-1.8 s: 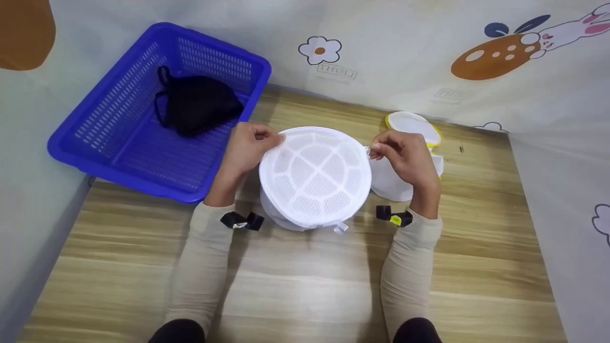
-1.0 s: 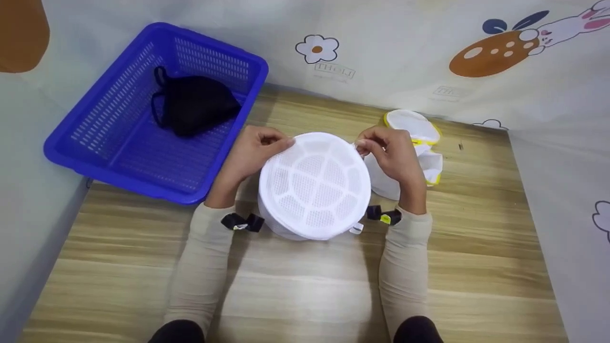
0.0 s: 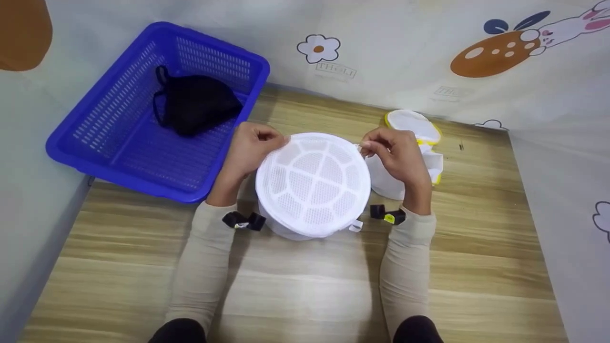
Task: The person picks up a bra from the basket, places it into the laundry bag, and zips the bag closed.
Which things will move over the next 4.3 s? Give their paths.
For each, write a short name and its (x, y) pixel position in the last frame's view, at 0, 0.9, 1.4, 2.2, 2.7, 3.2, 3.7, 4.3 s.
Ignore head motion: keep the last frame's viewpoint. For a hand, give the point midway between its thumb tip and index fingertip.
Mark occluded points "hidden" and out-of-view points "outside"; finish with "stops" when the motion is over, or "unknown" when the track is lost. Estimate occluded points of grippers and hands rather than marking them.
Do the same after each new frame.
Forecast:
white mesh laundry bag: (313, 187) (310, 178) (310, 178) (311, 175) (311, 173) (318, 179) (318, 184) (317, 186)
left hand: (282, 143) (275, 138) (274, 137) (273, 134) (270, 135) (282, 139) (289, 144) (288, 143)

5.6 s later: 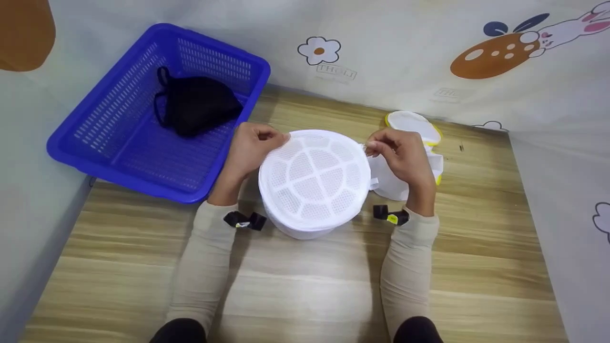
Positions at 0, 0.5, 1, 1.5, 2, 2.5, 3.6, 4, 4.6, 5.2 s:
white mesh laundry bag: (314, 184) (313, 180) (313, 180) (313, 179) (311, 176) (312, 174) (308, 170) (309, 166) (313, 143) (328, 115)
left hand: (283, 142) (280, 139) (280, 138) (279, 136) (275, 136) (273, 133) (265, 128) (267, 125) (270, 119) (291, 107)
right hand: (365, 148) (367, 148) (368, 149) (367, 148) (369, 149) (372, 149) (370, 154) (368, 147) (408, 136) (447, 154)

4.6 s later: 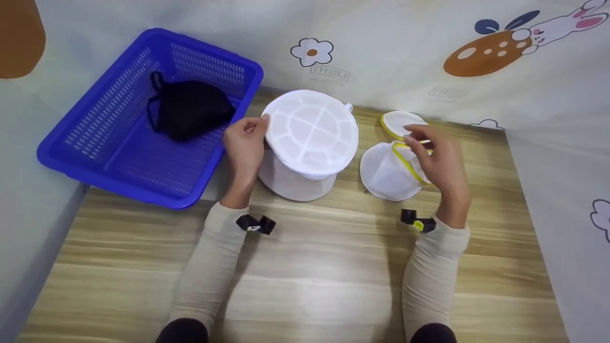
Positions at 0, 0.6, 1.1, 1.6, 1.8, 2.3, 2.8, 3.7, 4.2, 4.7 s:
white mesh laundry bag: (307, 145) (322, 117) (327, 109) stops
yellow-trimmed laundry bag: (395, 165) (395, 165) (400, 168) (401, 169) (401, 169) (404, 171) (410, 172) (418, 175) (415, 179) (416, 181)
black bra: (192, 109) (192, 109) (192, 109) (192, 109) (192, 109) (192, 109) (203, 108) (210, 95) (206, 66) (261, 65)
left hand: (263, 121) (284, 109) (290, 104) (254, 96) (208, 71) (155, 101) (166, 106) (172, 93) (177, 66) (228, 70)
right hand: (402, 136) (443, 153) (432, 163) (426, 162) (424, 163) (427, 157) (432, 147) (430, 152) (426, 151) (425, 152)

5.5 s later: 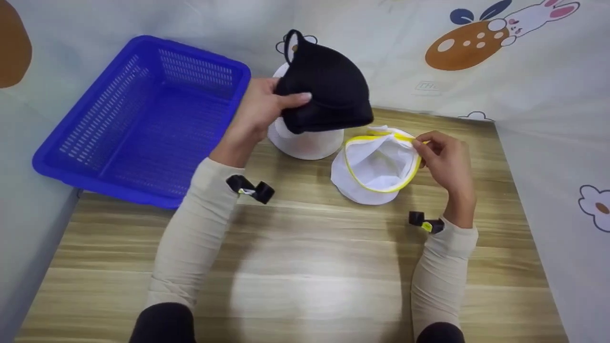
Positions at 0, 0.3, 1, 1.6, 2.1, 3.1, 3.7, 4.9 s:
yellow-trimmed laundry bag: (376, 167) (376, 172) (380, 182) (388, 169) (377, 152) (383, 159) (378, 161) (381, 165)
black bra: (325, 90) (358, 106) (381, 144) (391, 161) (390, 162) (373, 169) stops
left hand: (303, 98) (334, 117) (362, 152) (370, 170) (371, 181) (361, 158) (349, 182) (352, 172)
right hand: (410, 145) (411, 146) (415, 143) (417, 135) (420, 133) (418, 139) stops

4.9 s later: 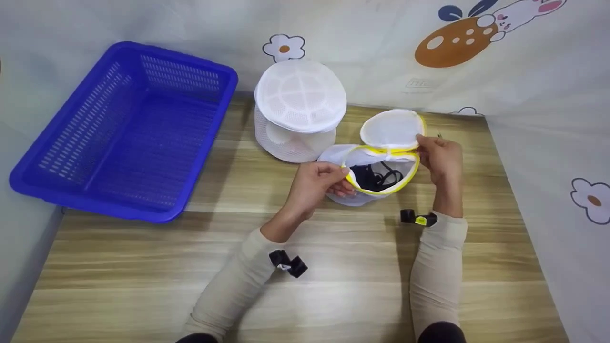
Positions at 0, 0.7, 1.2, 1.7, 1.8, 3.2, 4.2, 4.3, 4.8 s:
yellow-trimmed laundry bag: (375, 167) (378, 158) (374, 168) (374, 168) (374, 168) (372, 178) (374, 182) stops
left hand: (346, 176) (335, 168) (334, 171) (334, 167) (337, 170) (339, 153) (377, 146) stops
right hand: (412, 141) (428, 131) (418, 149) (413, 157) (412, 157) (385, 154) (382, 157) stops

